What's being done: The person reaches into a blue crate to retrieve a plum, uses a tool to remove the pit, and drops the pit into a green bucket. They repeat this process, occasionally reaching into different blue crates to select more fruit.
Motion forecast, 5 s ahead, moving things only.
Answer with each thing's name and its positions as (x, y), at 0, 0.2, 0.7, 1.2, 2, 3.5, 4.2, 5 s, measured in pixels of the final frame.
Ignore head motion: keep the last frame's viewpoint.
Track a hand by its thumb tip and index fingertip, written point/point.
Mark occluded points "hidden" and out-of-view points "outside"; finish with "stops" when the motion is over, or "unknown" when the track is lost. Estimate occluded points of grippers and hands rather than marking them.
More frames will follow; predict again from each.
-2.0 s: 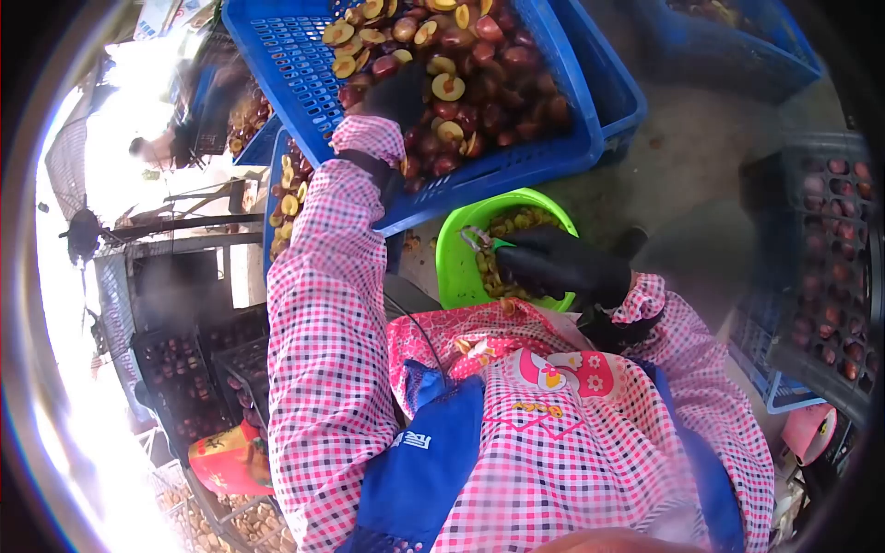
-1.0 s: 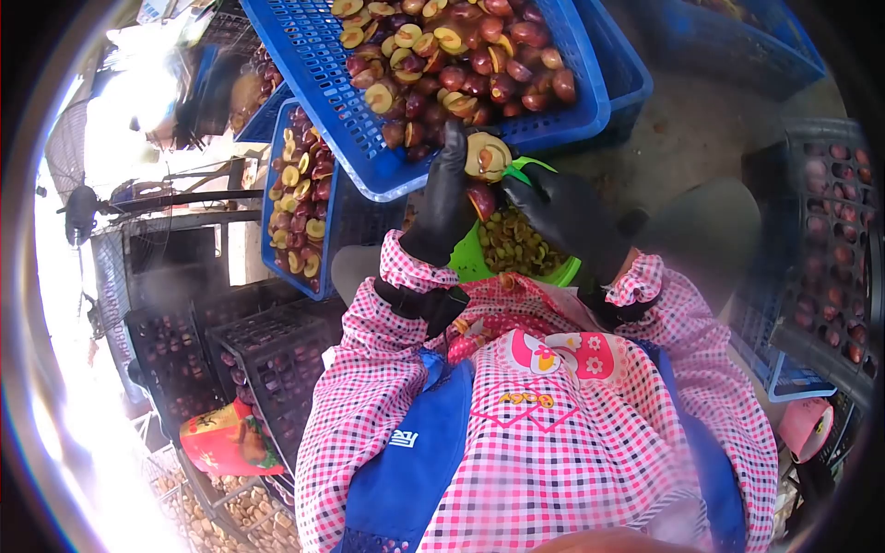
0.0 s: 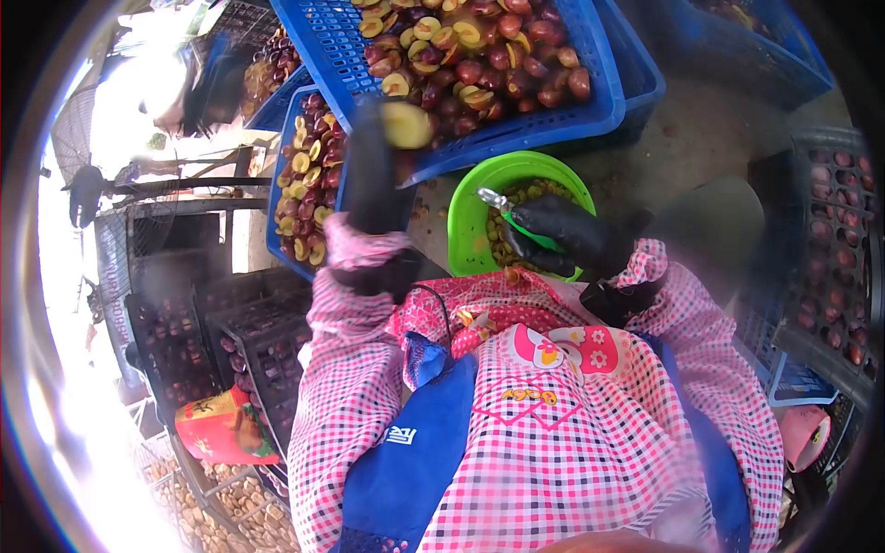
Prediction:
green-handled pitting tool: (510, 216) (508, 205) (534, 147) (537, 150) (530, 157) (551, 132) (534, 157) (528, 186)
red plum halves: (405, 127) (299, 126) hidden hidden hidden hidden hidden hidden
red plum halves: hidden hidden (477, 106) (502, 126) (512, 138) hidden hidden hidden
red plum halves: hidden hidden hidden hidden hidden (495, 115) (510, 151) (517, 155)
left hand: (363, 101)/(396, 121) (327, 99)/(317, 100) (476, 100)/(485, 93) (479, 116)/(501, 103) (470, 109)/(522, 126) (469, 92)/(503, 93) (481, 116)/(518, 134) (490, 123)/(525, 148)
right hand: (515, 212)/(519, 252) (516, 208)/(521, 243) (537, 163)/(529, 183) (533, 165)/(534, 166) (522, 170)/(526, 170) (548, 147)/(541, 146) (530, 172)/(533, 171) (531, 182)/(520, 223)

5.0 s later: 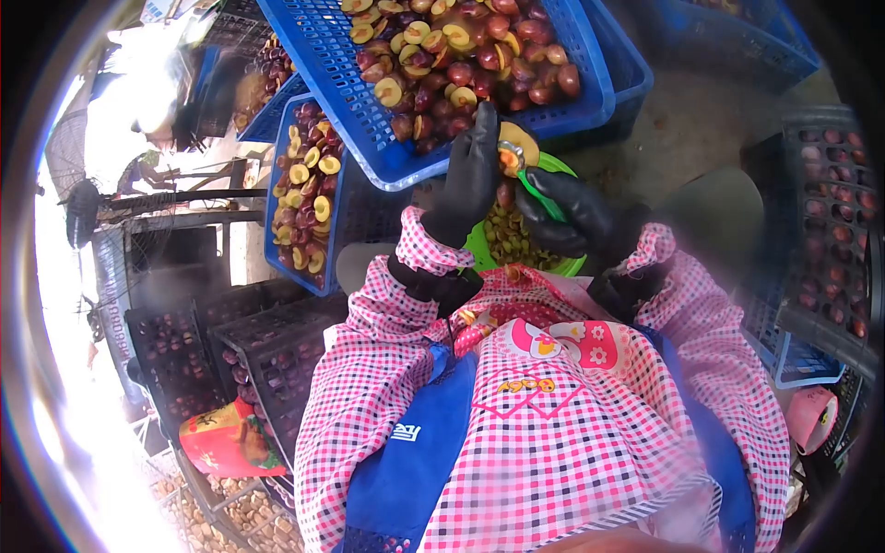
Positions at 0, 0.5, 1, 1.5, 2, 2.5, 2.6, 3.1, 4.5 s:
green-handled pitting tool: (527, 181) (525, 145) (497, 192) (521, 163) (523, 139) (521, 156) (524, 152) (524, 155) (518, 178)
red plum halves: (514, 152) (489, 148) (290, 148) hidden hidden hidden hidden hidden hidden
red plum halves: hidden hidden hidden hidden (492, 116) (502, 138) (505, 137) (508, 135) hidden
left hand: (487, 121)/(522, 145) (495, 152)/(488, 127) (269, 145)/(261, 147) (451, 32)/(451, 15) (485, 99)/(505, 95) (464, 97)/(514, 116) (469, 96)/(518, 118) (467, 98)/(517, 117) (412, 66)/(412, 62)
right hand: (530, 178)/(521, 218) (503, 181)/(528, 139) (496, 215)/(502, 188) (512, 185)/(519, 165) (520, 153)/(532, 148) (513, 171)/(521, 173) (515, 167)/(519, 176) (516, 163)/(517, 192) (509, 205)/(506, 186)

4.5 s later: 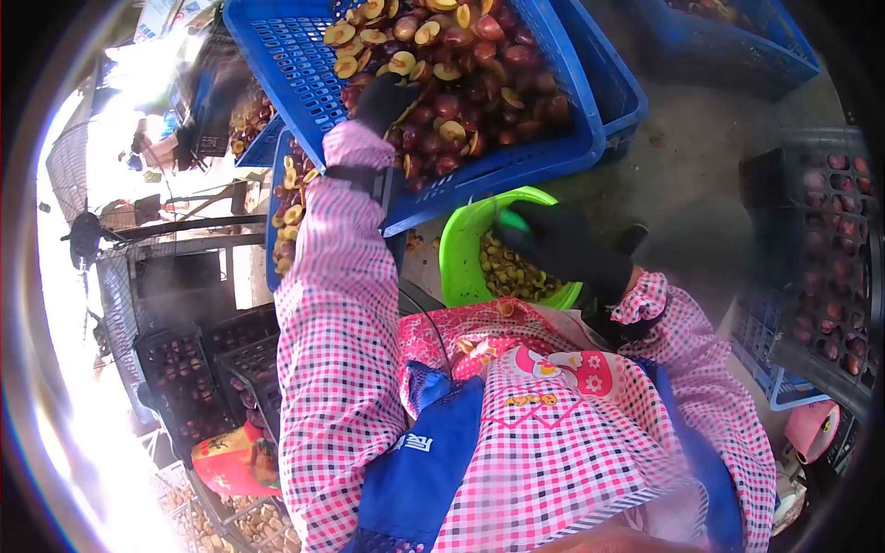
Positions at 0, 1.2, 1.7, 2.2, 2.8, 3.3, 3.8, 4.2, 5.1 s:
green-handled pitting tool: (507, 218) (512, 193) (516, 220) (490, 256) (559, 167) (505, 206) (507, 213) (505, 258) (533, 175)
red plum halves: hidden hidden hidden hidden (460, 95) (476, 196) (485, 200) (485, 181) hidden
left hand: (401, 96)/(401, 91) (457, 156)/(503, 165) (462, 159)/(515, 175) (274, 149)/(261, 143) (441, 81)/(460, 82) (431, 170)/(488, 184) (446, 169)/(494, 178) (424, 143)/(500, 158) (478, 118)/(486, 103)
right hand: (498, 248)/(496, 225) (510, 208)/(514, 205) (525, 207)/(513, 252) (493, 265)/(492, 280) (561, 163)/(533, 176) (504, 217)/(512, 208) (499, 228)/(508, 229) (510, 250)/(515, 291) (534, 189)/(526, 214)

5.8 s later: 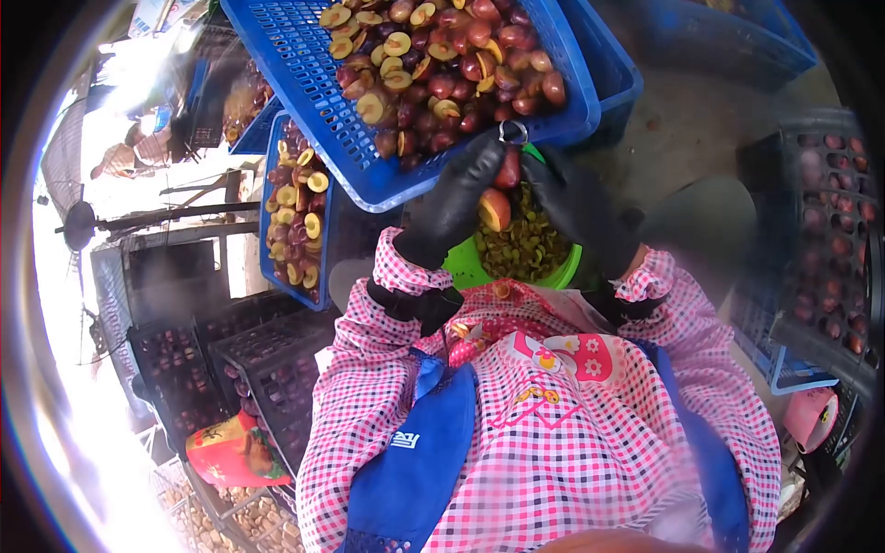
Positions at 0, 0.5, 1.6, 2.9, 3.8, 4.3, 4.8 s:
green-handled pitting tool: (528, 149) (529, 151) (500, 219) (500, 166) (492, 215) (482, 247) (533, 141)
red plum halves: hidden hidden hidden (432, 137) (478, 184) hidden hidden
left hand: (485, 143)/(518, 143) (474, 154)/(499, 149) (454, 170)/(494, 163) (437, 127)/(438, 127) (430, 151)/(495, 170) (415, 94)/(398, 93) (478, 169)/(487, 144)
right hand: (529, 165)/(526, 154) (533, 153)/(516, 179) (503, 207)/(510, 254) (501, 183)/(504, 176) (497, 209)/(506, 250) (485, 261)/(487, 261) (539, 139)/(515, 155)

